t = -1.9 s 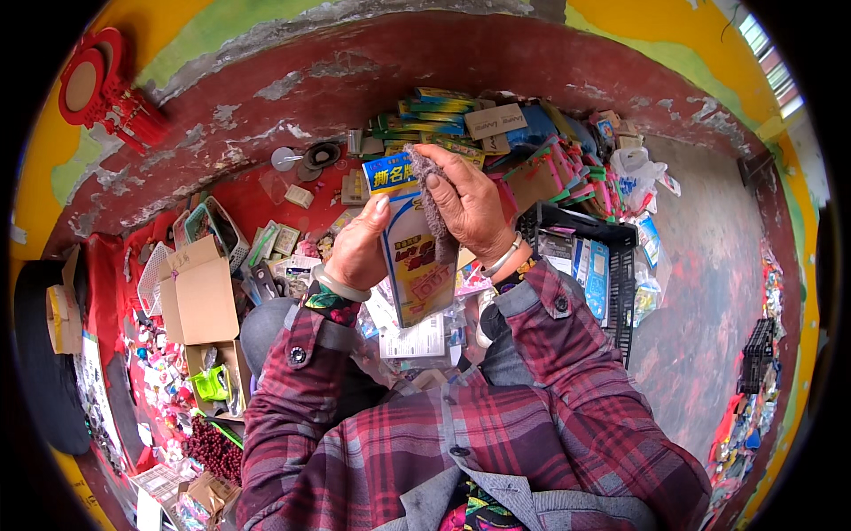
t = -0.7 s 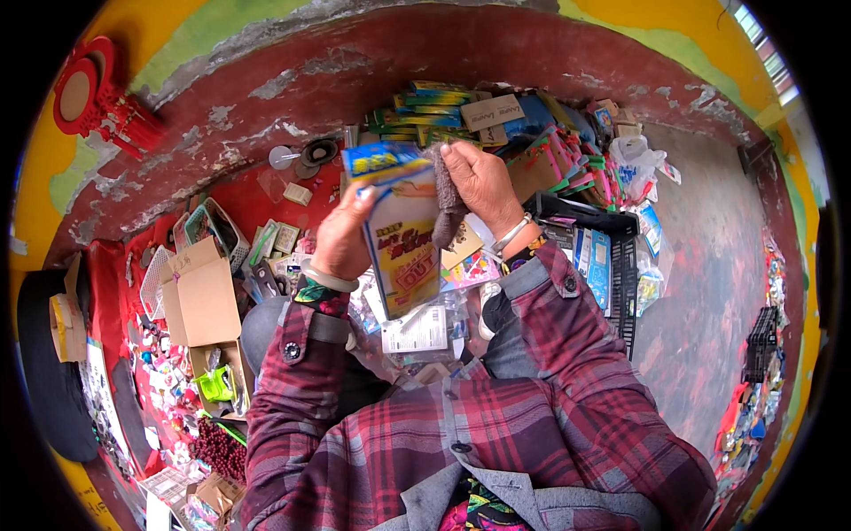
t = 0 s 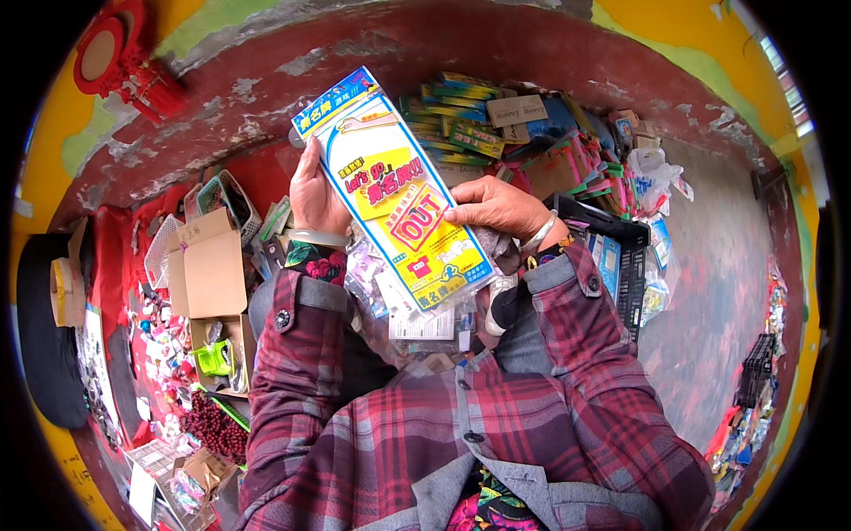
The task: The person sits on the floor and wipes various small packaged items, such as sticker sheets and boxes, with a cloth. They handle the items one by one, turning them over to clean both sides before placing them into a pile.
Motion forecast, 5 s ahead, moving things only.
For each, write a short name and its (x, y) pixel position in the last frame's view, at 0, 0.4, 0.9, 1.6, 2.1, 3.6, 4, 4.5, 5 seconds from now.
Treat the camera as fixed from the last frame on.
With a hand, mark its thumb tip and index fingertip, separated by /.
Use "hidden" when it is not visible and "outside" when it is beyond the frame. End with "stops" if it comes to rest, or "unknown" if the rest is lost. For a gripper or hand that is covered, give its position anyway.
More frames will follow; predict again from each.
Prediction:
yellow and blue name-tag game packet: (394, 194) (439, 145) (404, 136) (705, 338) (608, 313) (606, 254) stops
gray-brown cloth: (493, 242) (512, 228) (516, 277) (570, 353) (584, 375) (504, 198) (509, 206) stops
blue and white sticker pack: hidden (422, 287) (422, 287) (422, 287) (422, 287) (422, 287) (422, 287) (432, 268) (427, 231)
small pink picture packet: hidden hidden (419, 257) (419, 257) (419, 257) (419, 257) (419, 257) (421, 245) (420, 198)
left hand: (306, 138)/(339, 120) (434, 197)/(441, 182) (432, 170)/(436, 151) (415, 229)/(430, 223) (401, 248)/(412, 246) (365, 284)/(368, 286) (400, 295)/(397, 300) (399, 259)/(403, 266) (381, 219)/(389, 219)
right hand: (447, 214)/(434, 219) (482, 172)/(470, 180) (508, 224)/(493, 209) (687, 392)/(683, 390) (604, 362)/(599, 360) (523, 148)/(501, 149) (515, 162)/(501, 164) (514, 166)/(497, 171) (513, 174)/(502, 160)

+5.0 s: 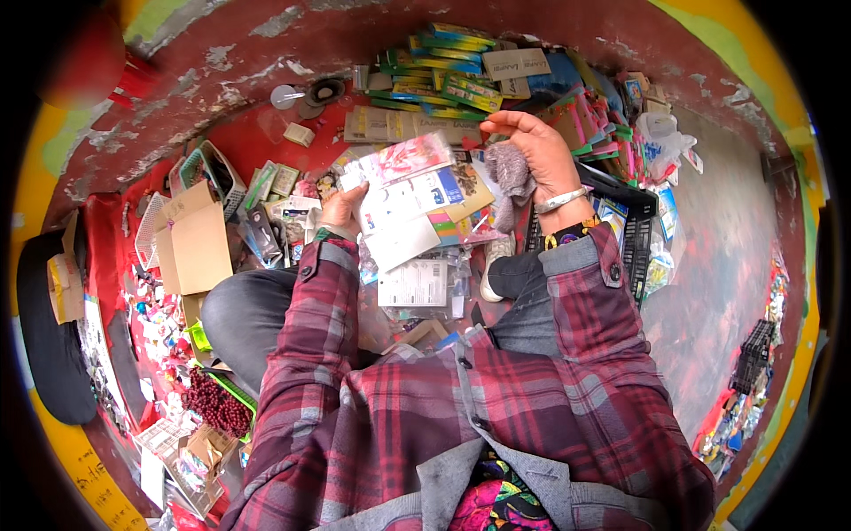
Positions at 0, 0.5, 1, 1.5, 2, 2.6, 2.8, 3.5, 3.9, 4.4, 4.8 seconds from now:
gray-brown cloth: (507, 177) (503, 186) (515, 164) (511, 163) (482, 214) (489, 188) (488, 185) (510, 160) (460, 113) (377, 155) (339, 207)
blue and white sticker pack: (410, 198) (380, 240) (327, 181) (300, 164) (294, 163) (332, 160) (348, 156) (342, 164) (340, 179) (371, 217) (352, 221)
small pink picture packet: (404, 159) (385, 162) (417, 95) (464, 110) (399, 204) (383, 245) stops
left hand: (365, 182)/(374, 181) (316, 177)/(327, 175) (296, 164)/(313, 157) (287, 177)/(295, 151) (287, 179)/(294, 151) (348, 205)/(363, 193) (352, 206)/(367, 190) (353, 195)/(364, 156) (336, 189)/(366, 143) (325, 148)/(387, 139) (317, 175)/(352, 143)
right hand: (508, 133)/(496, 118) (476, 149)/(477, 156) (505, 113)/(498, 112) (504, 118)/(495, 108) (449, 192)/(451, 189) (476, 128)/(443, 144) (471, 122)/(447, 137) (527, 89)/(490, 111) (496, 73)/(482, 59) (369, 169)/(375, 131) (344, 220)/(322, 199)

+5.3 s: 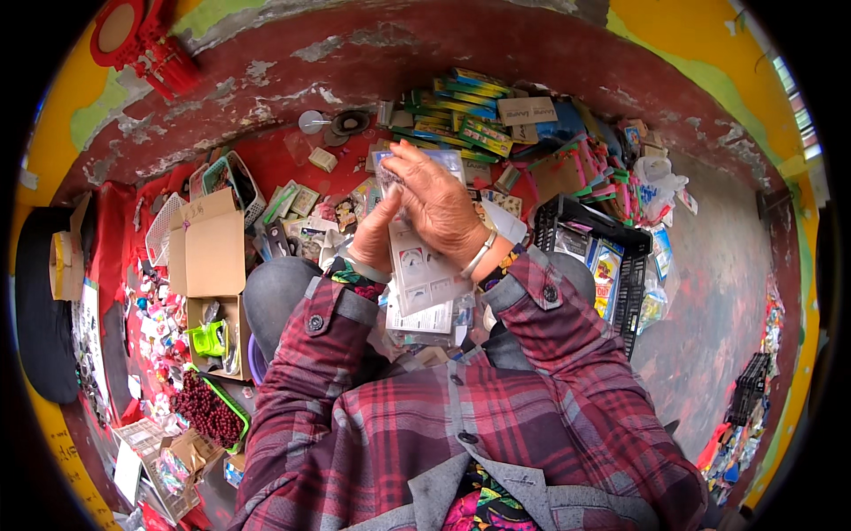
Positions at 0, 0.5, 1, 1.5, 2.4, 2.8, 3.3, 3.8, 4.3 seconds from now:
gray-brown cloth: (392, 179) (386, 189) (487, 143) (360, 209) (452, 166) (469, 178) (437, 200) (445, 182) (486, 154)
blue and white sticker pack: (424, 232) (434, 241) (397, 209) (378, 182) (393, 196) (337, 161) (370, 154) (383, 158) (336, 152)
left hand: (388, 187)/(426, 184) (417, 229)/(431, 207) (370, 204)/(389, 173) (326, 166)/(371, 157) (342, 168)/(383, 151) (293, 169)/(302, 141) (339, 167)/(346, 140) (358, 167)/(361, 141) (302, 167)/(306, 139)
right hand: (398, 192)/(391, 164) (404, 187)/(393, 161) (504, 124)/(504, 109) (371, 241)/(355, 210) (458, 147)/(456, 127) (490, 148)/(458, 151) (447, 161)/(444, 155) (477, 146)/(465, 147) (523, 123)/(496, 118)

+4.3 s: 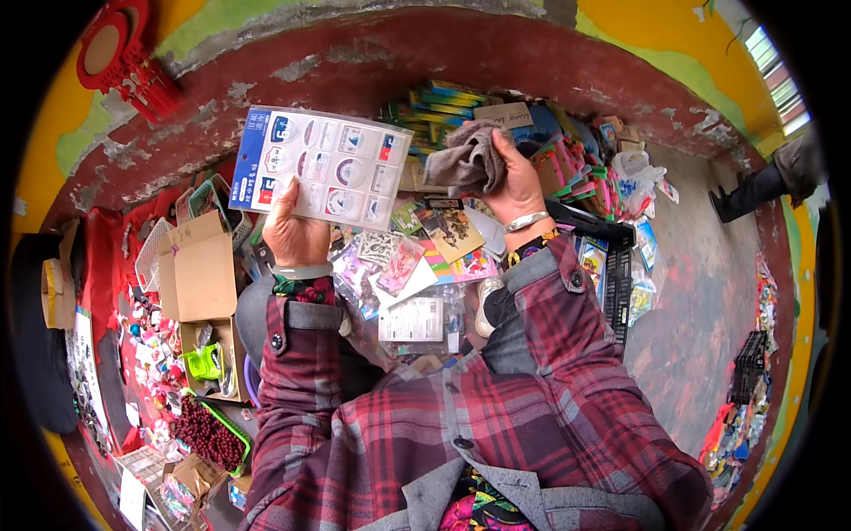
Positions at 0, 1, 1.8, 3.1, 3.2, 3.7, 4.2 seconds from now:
gray-brown cloth: (464, 161) (388, 257) (410, 162) (484, 144) (467, 144) (406, 136) (458, 181)
blue and white sticker pack: (320, 167) (348, 206) (420, 236) (406, 217) (397, 218) (410, 229) (403, 220)
left hand: (288, 183)/(290, 156) (305, 183)/(332, 160) (372, 196)/(402, 180) (358, 192)/(391, 181) (351, 190)/(384, 178) (365, 195)/(405, 176) (370, 193)/(392, 178)
right hand: (498, 128)/(472, 125) (384, 255)/(376, 227) (407, 175)/(413, 136) (507, 128)/(496, 121) (489, 131)/(484, 117) (410, 169)/(419, 132) (455, 145)/(434, 141)

